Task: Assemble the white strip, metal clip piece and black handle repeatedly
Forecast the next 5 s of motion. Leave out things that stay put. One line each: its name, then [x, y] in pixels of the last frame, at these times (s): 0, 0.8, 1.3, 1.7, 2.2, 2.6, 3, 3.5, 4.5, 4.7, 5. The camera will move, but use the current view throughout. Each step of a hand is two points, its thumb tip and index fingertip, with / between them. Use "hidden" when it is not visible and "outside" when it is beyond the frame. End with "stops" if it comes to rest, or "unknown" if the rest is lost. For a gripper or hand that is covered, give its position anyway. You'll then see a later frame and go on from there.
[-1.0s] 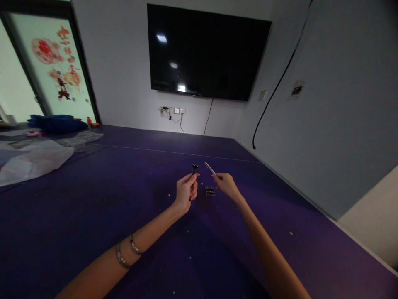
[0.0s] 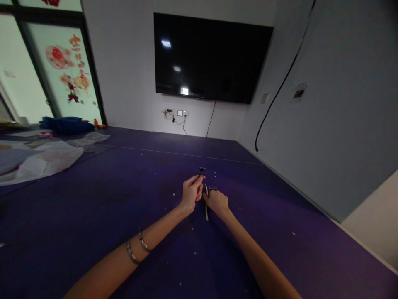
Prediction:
black razor handle: [201, 174] [202, 176] [202, 177] [198, 178] [196, 179] [204, 185] [205, 186] [205, 186] [205, 187] [200, 178] [200, 181]
metal razor cartridge clip: hidden [213, 189] [213, 189] [212, 179] [211, 177] [207, 174] [206, 176] [205, 176] [206, 176] [203, 170] [202, 164]
left hand: [204, 177]/[205, 178] [204, 180]/[206, 181] [204, 181]/[205, 181] [202, 180]/[203, 180] [197, 180]/[200, 180] [207, 187]/[203, 186] [208, 189]/[204, 187] [208, 189]/[204, 187] [209, 189]/[204, 187] [204, 181]/[202, 179] [202, 174]/[204, 172]
right hand: [206, 193]/[210, 196] [216, 191]/[214, 189] [216, 189]/[214, 189] [215, 181]/[212, 179] [214, 179]/[210, 176] [213, 176]/[209, 173] [212, 176]/[206, 174] [211, 177]/[206, 175] [212, 177]/[206, 175] [213, 175]/[209, 171] [203, 182]/[199, 183]

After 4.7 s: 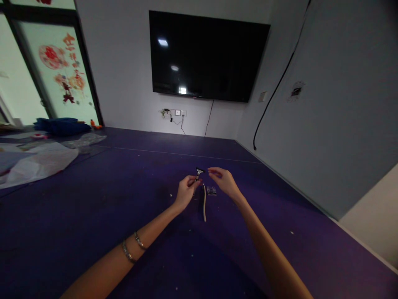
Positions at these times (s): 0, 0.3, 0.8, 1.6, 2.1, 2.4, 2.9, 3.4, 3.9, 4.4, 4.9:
black razor handle: [197, 179] [197, 182] [199, 182] [199, 192] [198, 199] stops
metal razor cartridge clip: [200, 170] [199, 165] [198, 170] [199, 186] stops
dark razor cartridge: [183, 187] [183, 187] [183, 187] [183, 187] [184, 186] [199, 181] stops
left hand: [201, 181]/[199, 179] [199, 174]/[201, 172] [189, 173]/[190, 169] [185, 191]/[184, 182] [187, 190]/[188, 180] [199, 189]/[202, 175] [200, 188]/[202, 174] [203, 186]/[204, 187] [201, 184]/[202, 185] [197, 183]/[199, 183] [197, 183]/[199, 184]
right hand: [210, 175]/[206, 171] [201, 183]/[197, 183] [197, 183]/[200, 191] [197, 195]/[202, 199] [205, 184]/[206, 187] [204, 182]/[203, 179] [205, 182]/[203, 178] [204, 179]/[203, 176] [203, 182]/[200, 178] stops

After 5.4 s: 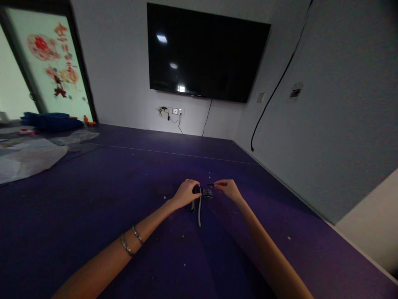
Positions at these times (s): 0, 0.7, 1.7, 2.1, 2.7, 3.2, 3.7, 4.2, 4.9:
black razor handle: [193, 204] [193, 204] [193, 204] [193, 204] [193, 204] [193, 204] [193, 201] [191, 193] [218, 199]
metal razor cartridge clip: [195, 189] [195, 189] [195, 189] [195, 189] [195, 189] [195, 189] [194, 190] [192, 182] [215, 179]
dark razor cartridge: [211, 184] [209, 191] [209, 192] [209, 192] hidden hidden hidden hidden hidden
left hand: [201, 194]/[200, 186] [207, 197]/[207, 188] [207, 198]/[208, 190] [207, 197]/[208, 191] [205, 184]/[205, 181] [197, 198]/[192, 198] [197, 202]/[194, 203] [193, 198]/[190, 203] [205, 203]/[200, 206]

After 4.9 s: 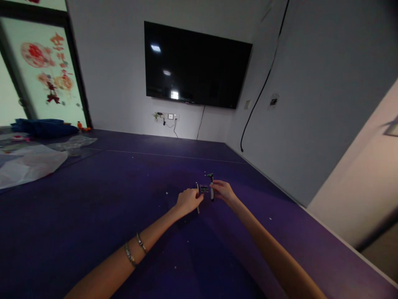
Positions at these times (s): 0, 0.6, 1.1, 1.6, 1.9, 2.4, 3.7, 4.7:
black razor handle: [212, 189] [246, 195] [245, 199] stops
white strip-shaped brush: [198, 196] [198, 197] [198, 196] [207, 189] [212, 191] [255, 194] [254, 200] [251, 196]
tray of razor cartridges: [204, 189] [204, 189] [204, 189] [204, 189] [204, 189] [204, 189] [204, 189] [221, 197]
metal razor cartridge clip: [210, 175] [240, 189] stops
left hand: [202, 195]/[198, 199] [201, 200]/[196, 200] [199, 201]/[196, 202] [206, 195]/[203, 197] [213, 197]/[209, 198] [201, 190]/[199, 186] [202, 192]/[203, 185] [220, 206]/[219, 191]
right hand: [211, 185]/[211, 183] [246, 195]/[244, 194] [245, 197]/[244, 198] [215, 187]/[215, 186] [210, 188]/[209, 187] [254, 191]/[252, 194] [252, 198]/[252, 200] [222, 206]/[216, 195]

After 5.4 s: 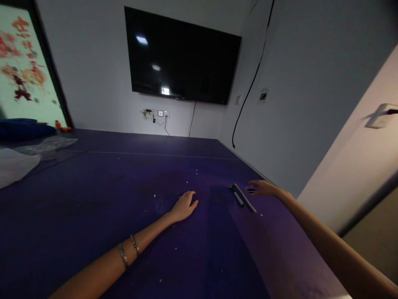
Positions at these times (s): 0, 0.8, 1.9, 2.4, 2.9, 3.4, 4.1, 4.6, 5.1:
black razor handle: [238, 197] [238, 197] [238, 197] [238, 197] [238, 197] [238, 197] [238, 197] [237, 196] [232, 191]
right hand: [255, 194]/[247, 184] [253, 193]/[247, 183] [208, 200]/[209, 193] [209, 200]/[209, 193] [209, 200]/[209, 193] [209, 201]/[209, 194] [241, 197]/[240, 197] [242, 200]/[239, 202] [234, 196]/[232, 197]

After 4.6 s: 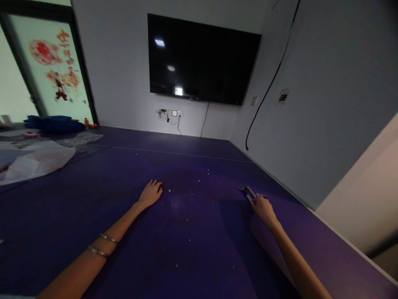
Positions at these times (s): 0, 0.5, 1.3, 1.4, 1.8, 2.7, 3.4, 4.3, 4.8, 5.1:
black razor handle: [249, 199] [244, 193] [206, 186] [202, 187] [187, 187] stops
white strip-shaped brush: [252, 193] [252, 193] [252, 193] [252, 193] [252, 193] [255, 196] [254, 198] [199, 188] stops
metal razor cartridge clip: [243, 189] [239, 184] [201, 179] [200, 180] [187, 177] stops
left hand: [161, 188]/[162, 184] [171, 181]/[173, 179] [209, 182]/[207, 192] [205, 184]/[204, 193] [188, 182]/[187, 184] [189, 185]/[183, 186] [187, 190]/[184, 192] [183, 186]/[182, 190] stops
right hand: [254, 203]/[250, 205] [246, 198]/[244, 199] [210, 195]/[206, 192] [205, 197]/[202, 194] [221, 200]/[218, 199] [257, 202]/[256, 204] [256, 204]/[260, 209] [198, 191]/[201, 193] [200, 186]/[205, 190] [231, 186]/[233, 183]

